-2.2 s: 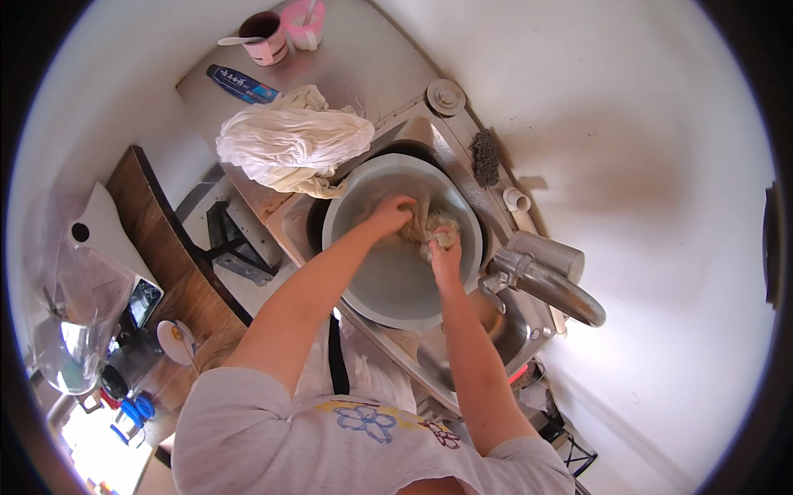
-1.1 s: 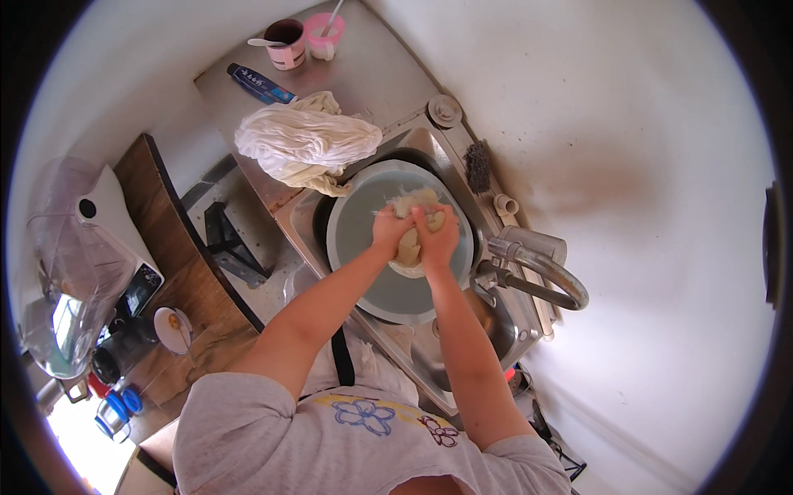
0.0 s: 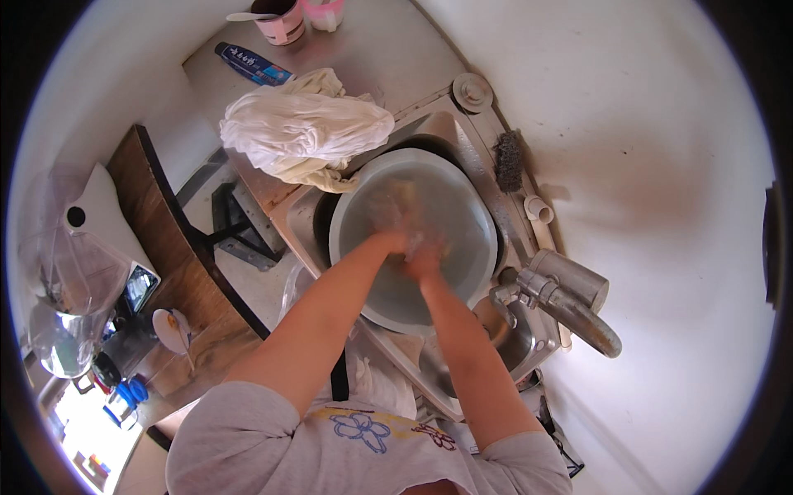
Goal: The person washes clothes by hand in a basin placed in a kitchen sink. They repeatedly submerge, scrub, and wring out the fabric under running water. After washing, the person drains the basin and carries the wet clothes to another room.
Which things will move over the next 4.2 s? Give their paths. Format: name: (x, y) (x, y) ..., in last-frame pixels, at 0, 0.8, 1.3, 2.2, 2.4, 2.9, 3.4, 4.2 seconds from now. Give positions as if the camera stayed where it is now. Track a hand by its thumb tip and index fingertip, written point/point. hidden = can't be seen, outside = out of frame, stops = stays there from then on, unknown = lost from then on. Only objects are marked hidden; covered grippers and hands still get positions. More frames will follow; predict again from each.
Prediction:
wet beige garment: (406, 223) (430, 216) (434, 214) (415, 211) (413, 209) (419, 228) (443, 251) (427, 251)
left hand: (405, 237)/(406, 202) (414, 182)/(445, 192) (440, 206)/(429, 189) (410, 215)/(377, 197) (406, 210)/(376, 200) (413, 229)/(384, 212) (438, 188)/(436, 150) (360, 245)/(364, 233)
right hand: (393, 256)/(407, 227) (392, 262)/(450, 217) (444, 209)/(449, 200) (388, 251)/(415, 221) (393, 252)/(416, 226) (431, 241)/(438, 227) (500, 252)/(488, 243) (483, 249)/(492, 233)

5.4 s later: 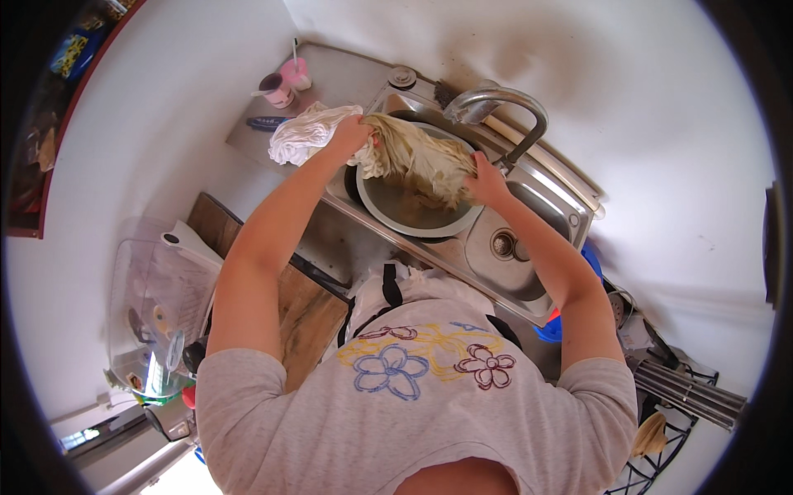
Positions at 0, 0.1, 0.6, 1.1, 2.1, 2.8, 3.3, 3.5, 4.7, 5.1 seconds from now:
wet beige garment: (419, 158) (424, 150) (412, 140) (417, 189) (419, 171) (411, 151) (420, 183) (411, 198) (405, 161) (404, 144)
left hand: (372, 131)/(376, 127) (392, 117)/(396, 116) (403, 116)/(401, 100) (416, 206)/(422, 190) (402, 154)/(400, 145) (421, 169)/(414, 149) (424, 206)/(426, 170) (424, 200)/(426, 176) (399, 144)/(417, 142) (391, 142)/(406, 137)
right hand: (465, 183)/(471, 160) (454, 168)/(461, 146) (425, 141)/(426, 111) (440, 213)/(434, 187) (429, 173)/(432, 160) (425, 143)/(435, 142) (444, 203)/(435, 179) (438, 202)/(436, 185) (419, 170)/(402, 152) (386, 154)/(405, 124)

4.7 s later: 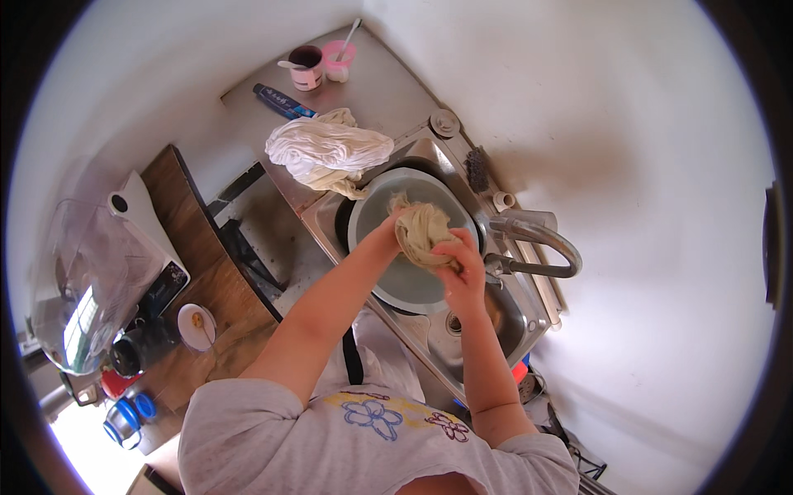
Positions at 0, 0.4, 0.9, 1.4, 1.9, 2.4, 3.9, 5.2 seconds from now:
wet beige garment: (423, 233) (430, 215) (428, 216) (433, 238) (420, 249) (439, 246) (422, 239) (419, 228)
left hand: (415, 198)/(435, 204) (415, 202)/(431, 201) (431, 213)/(425, 209) (428, 236)/(417, 208) (422, 246)/(426, 229) (422, 235)/(426, 238) (414, 214)/(420, 220) (410, 213)/(408, 219)
right hand: (444, 269)/(438, 245) (411, 222)/(445, 199) (448, 213)/(442, 210) (465, 228)/(453, 228) (437, 254)/(443, 261) (454, 264)/(456, 251) (435, 201)/(434, 208) (412, 226)/(413, 235)

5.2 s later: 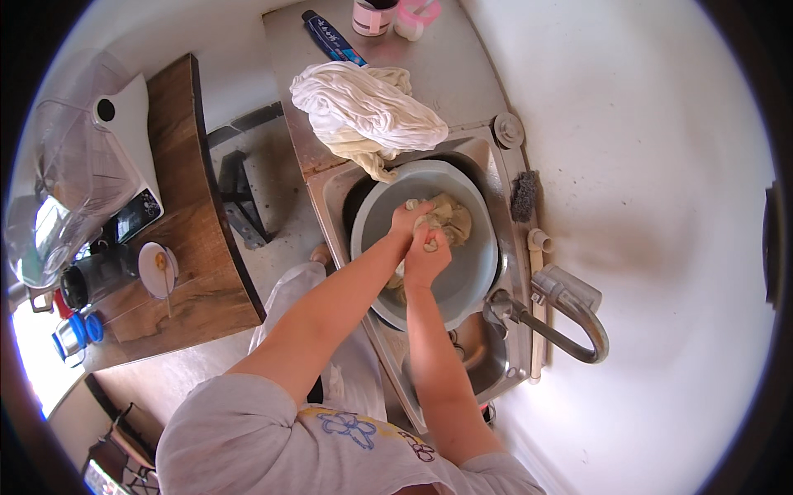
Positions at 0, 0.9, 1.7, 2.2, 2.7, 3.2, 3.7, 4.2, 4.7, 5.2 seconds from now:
wet beige garment: (434, 228) (436, 235) (422, 242) (432, 221) (426, 234) (438, 231) (442, 221) (423, 224) (439, 229) (435, 217)
left hand: (429, 207)/(424, 211) (446, 221)/(456, 221) (423, 231)/(423, 215) (439, 213)/(448, 225) (436, 219)/(443, 219) (446, 229)/(456, 232) (450, 217)/(441, 209) (435, 222)/(429, 219) (450, 213)/(468, 234) (444, 221)/(439, 210)
right hand: (427, 224)/(425, 234) (455, 274)/(434, 252) (435, 252)/(441, 237) (434, 241)/(438, 245) (455, 211)/(447, 223) (475, 232)/(483, 211) (448, 259)/(479, 246) (440, 254)/(447, 235) (420, 263)/(439, 245) (463, 215)/(464, 219)

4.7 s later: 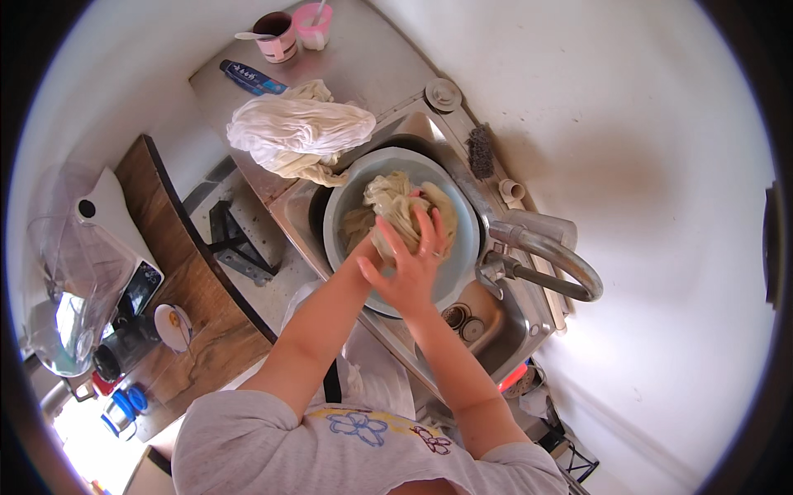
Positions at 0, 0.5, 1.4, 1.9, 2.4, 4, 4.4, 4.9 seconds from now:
wet beige garment: (401, 213) (397, 203) (394, 226) (393, 216) (402, 215) (391, 231) (398, 241) (426, 249)
left hand: (406, 195)/(432, 208) (406, 204)/(401, 195) (401, 212)/(395, 217) (397, 183)/(413, 194) (418, 204)/(416, 214) (388, 256)/(385, 220) (396, 238)/(392, 208) (427, 270)/(440, 167)
right hand: (378, 251)/(387, 229) (420, 193)/(425, 196) (407, 229)/(409, 209) (385, 251)/(386, 240) (440, 203)/(435, 204) (410, 253)/(422, 233) (426, 253)/(433, 233) (472, 236)/(466, 204)

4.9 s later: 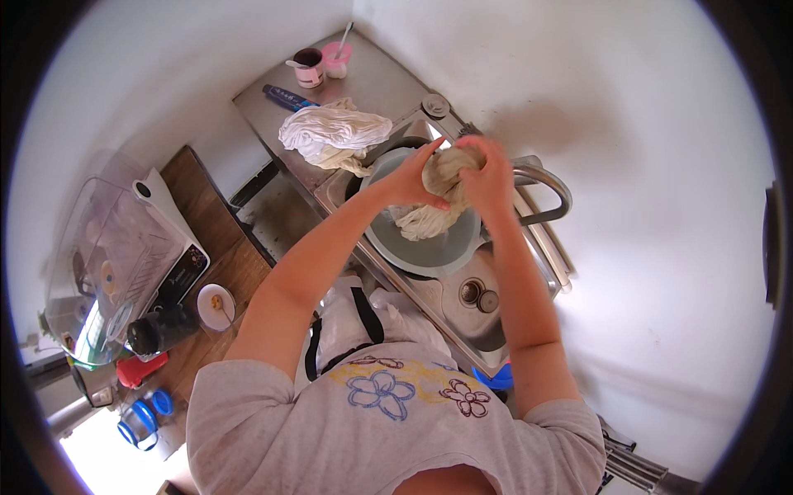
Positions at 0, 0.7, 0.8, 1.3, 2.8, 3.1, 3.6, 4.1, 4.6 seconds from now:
wet beige garment: (441, 188) (465, 161) (462, 154) (445, 155) (422, 200) (431, 169) (425, 185) (431, 165) (444, 144)
left hand: (444, 209)/(441, 139) (449, 174)/(427, 135) (439, 202)/(421, 160) (435, 216)/(405, 174) (484, 172)/(467, 159) (451, 134)/(446, 136) (464, 165)/(460, 159) (454, 150)/(447, 129) (448, 119)/(442, 123)
right hand: (469, 169)/(461, 146) (496, 114)/(497, 103) (503, 109)/(504, 98) (490, 117)/(494, 108) (458, 128)/(467, 119) (462, 124)/(451, 98) (478, 140)/(467, 127) (471, 151)/(468, 126) (423, 164)/(454, 146)

